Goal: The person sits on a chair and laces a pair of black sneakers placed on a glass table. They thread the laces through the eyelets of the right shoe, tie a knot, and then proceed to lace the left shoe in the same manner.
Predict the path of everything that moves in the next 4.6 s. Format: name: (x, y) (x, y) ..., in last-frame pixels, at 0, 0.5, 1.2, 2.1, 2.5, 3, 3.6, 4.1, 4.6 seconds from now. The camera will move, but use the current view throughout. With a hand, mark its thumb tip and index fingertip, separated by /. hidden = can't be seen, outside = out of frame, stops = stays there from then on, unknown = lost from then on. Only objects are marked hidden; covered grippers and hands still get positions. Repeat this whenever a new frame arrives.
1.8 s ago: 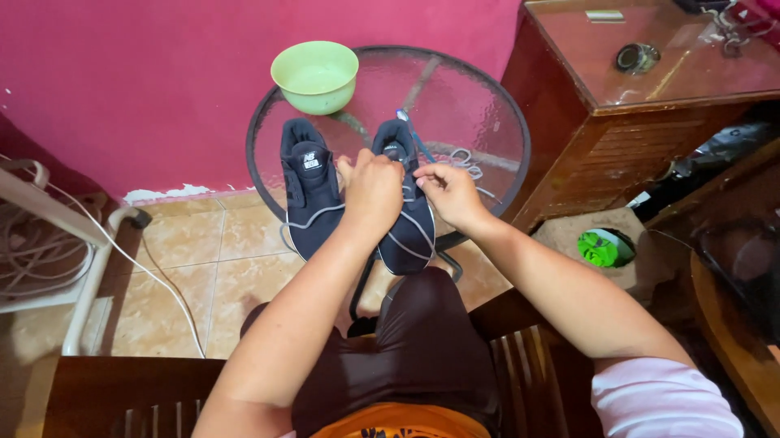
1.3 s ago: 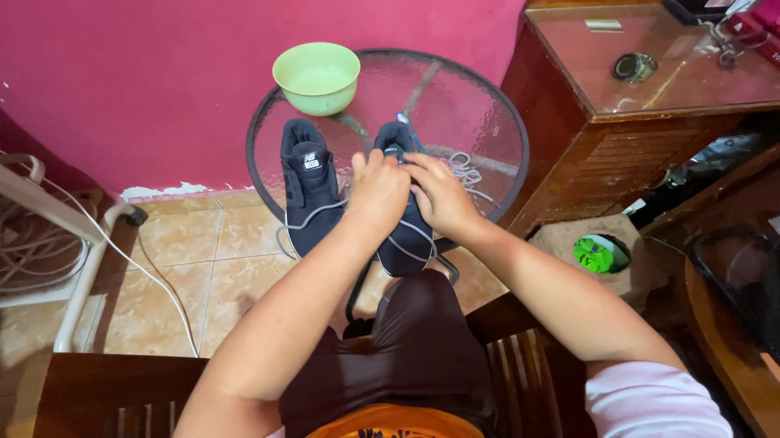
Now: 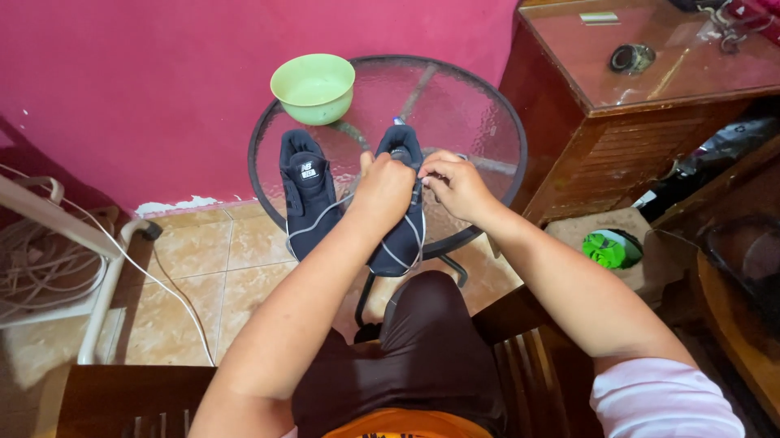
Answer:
gray shoelace: (414, 192) (413, 199) (404, 195) (403, 189) (398, 191) (415, 192) (403, 194) (399, 192) (382, 193)
left hand: (409, 178)/(407, 187) (408, 186)/(410, 188) (394, 164)/(401, 161) (366, 197)/(361, 171) (332, 195)/(335, 192) (416, 168)/(408, 165) (402, 169)/(408, 172) (396, 150)/(403, 152) (372, 177)/(366, 177)
right hand: (425, 181)/(420, 177) (423, 189)/(423, 180) (430, 175)/(422, 173) (599, 105)/(600, 107) (515, 123)/(513, 118) (440, 175)/(432, 171) (433, 175)/(431, 173) (418, 174)/(415, 173) (387, 177)/(386, 175)

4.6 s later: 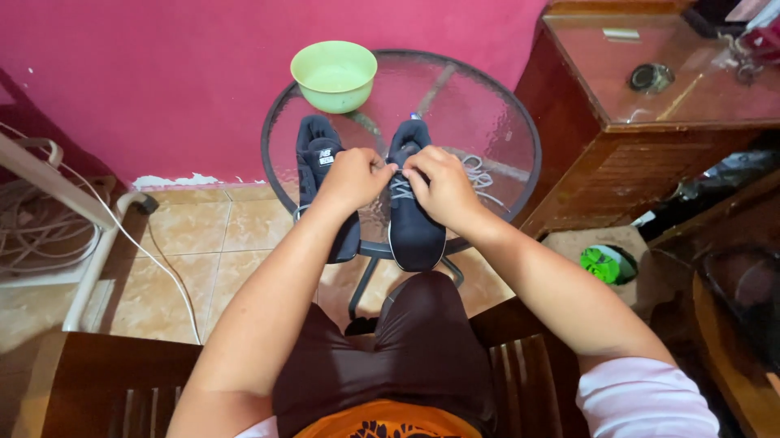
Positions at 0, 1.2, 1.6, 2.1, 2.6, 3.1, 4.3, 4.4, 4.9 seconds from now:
dark navy sneaker with gray lacing: (413, 203) (412, 202) (405, 199) (396, 195) (399, 192) (404, 192) (411, 187) stops
gray shoelace: (400, 185) (389, 181) (397, 180) (383, 178) (390, 171) (392, 175) (422, 170) stops
left hand: (391, 168)/(384, 168) (373, 166)/(379, 167) (364, 155)/(365, 157) (293, 156)/(288, 161) (230, 162)/(224, 164) (306, 234)/(300, 234) (431, 180)/(436, 172) (437, 174)/(441, 167) (433, 146)/(443, 141)
right hand: (407, 169)/(406, 168) (384, 162)/(390, 168) (416, 160)/(397, 144) (392, 148)/(368, 138) (412, 150)/(406, 147) (431, 173)/(427, 157) (427, 172)/(424, 161) (424, 172)/(421, 168) (432, 161)/(426, 156)

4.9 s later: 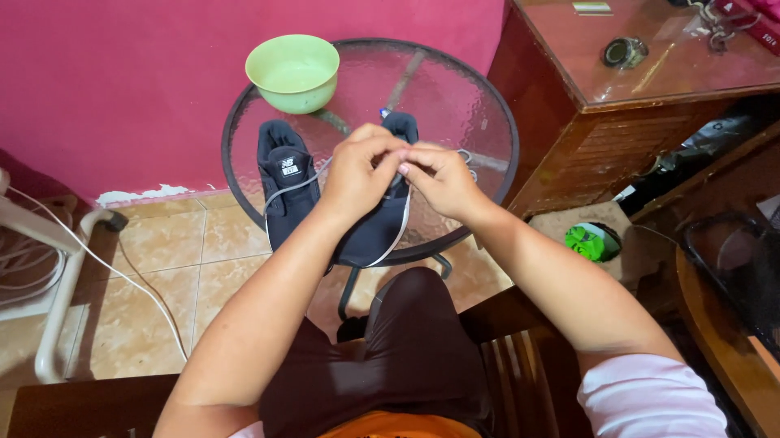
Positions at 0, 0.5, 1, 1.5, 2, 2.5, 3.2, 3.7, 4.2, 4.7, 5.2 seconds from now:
dark navy sneaker with gray lacing: (386, 198) (386, 198) (385, 199) (384, 200) (381, 203) (383, 194) (379, 191) (379, 191) (367, 208) stops
gray shoelace: (397, 174) (396, 174) (396, 176) (396, 174) (386, 171) (387, 170) (377, 168) (377, 172) (359, 191) stops
left hand: (400, 149)/(410, 144) (390, 161)/(384, 163) (394, 165)/(395, 166) (390, 159)/(394, 157) (392, 186)/(393, 149) (385, 208)/(368, 136) (344, 180)/(333, 160) (320, 162)/(317, 176) (289, 192)/(289, 212) (333, 212)/(319, 193) (332, 202)/(324, 205)
right hand: (401, 164)/(394, 160) (413, 161)/(403, 150) (414, 165)/(404, 156) (407, 168)/(401, 153) (402, 165)/(400, 163) (505, 102)/(505, 98) (498, 95)/(504, 83) (517, 82)/(520, 72) (459, 122)/(454, 110) (396, 187)/(389, 164) (387, 185)/(383, 191)

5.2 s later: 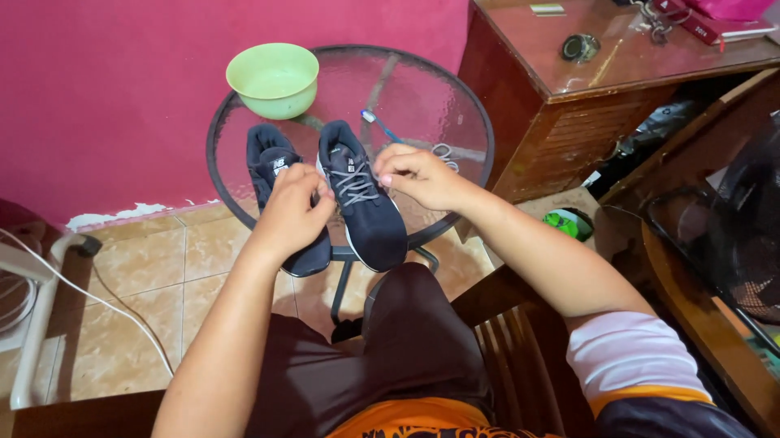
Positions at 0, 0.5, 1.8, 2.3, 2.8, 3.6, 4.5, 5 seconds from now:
gray shoelace: (355, 185) (362, 179) (369, 176) (366, 186) (365, 187) (371, 186) (381, 185) (368, 176)
left hand: (329, 197)/(320, 201) (351, 165)/(357, 162) (371, 182)/(365, 141) (367, 182)/(362, 165) (354, 178)/(363, 176) (367, 197)/(373, 181) (387, 190)/(380, 190) (359, 154)/(368, 191)
right hand: (380, 177)/(377, 182) (370, 168)/(362, 159) (378, 164)/(375, 156) (370, 180)/(367, 174) (370, 179)/(365, 180) (387, 201)/(374, 189) (392, 179)/(376, 177) (377, 183)/(371, 174)

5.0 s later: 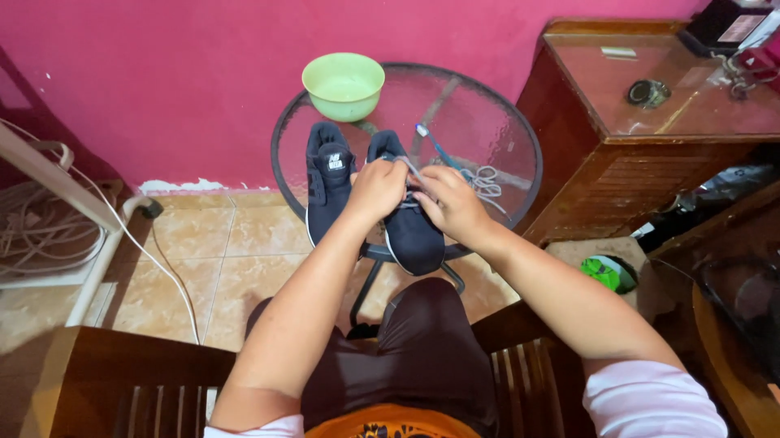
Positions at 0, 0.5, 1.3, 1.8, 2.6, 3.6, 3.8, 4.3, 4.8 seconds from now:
gray shoelace: (409, 183) (404, 194) (404, 188) (411, 185) (393, 186) (398, 186) (399, 188) (410, 195) (410, 199)
left hand: (405, 160)/(407, 196) (414, 161)/(406, 187) (395, 204)/(398, 191) (410, 193)/(407, 187) (325, 188)/(318, 202) (401, 205)/(388, 164) (398, 207)/(387, 169) (408, 215)/(394, 182) (417, 175)/(412, 181)
right hand: (416, 191)/(412, 181) (404, 195)/(403, 188) (409, 184)/(401, 177) (420, 177)/(413, 178) (414, 176)/(408, 169) (411, 170)/(411, 174) (409, 175)/(410, 177) (435, 178)/(430, 179) (430, 191)/(429, 187)

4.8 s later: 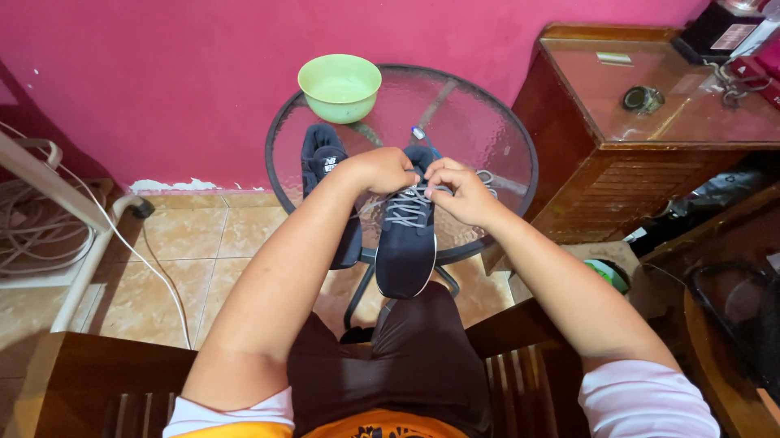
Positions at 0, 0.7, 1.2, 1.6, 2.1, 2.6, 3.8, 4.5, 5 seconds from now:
dark navy sneaker with gray lacing: (407, 224) (409, 228) (428, 217) stops
gray shoelace: (408, 203) (413, 209) (428, 200) (427, 199) (432, 195) (434, 198) (429, 191) stops
left hand: (416, 178)/(410, 184) (418, 182)/(414, 185) (413, 180)/(407, 168) (410, 198)/(405, 196) (413, 195)/(406, 200) (430, 179)/(429, 184) (423, 178)/(427, 169) (422, 184)/(419, 156) (423, 183)/(411, 135)
right hand: (428, 195)/(427, 191) (436, 206)/(427, 183) (447, 190)/(441, 167) (452, 198)/(445, 175) (465, 180)/(467, 186) (447, 171)/(443, 175) (434, 182)/(431, 168) (429, 184)/(424, 180) (430, 180)/(425, 178)

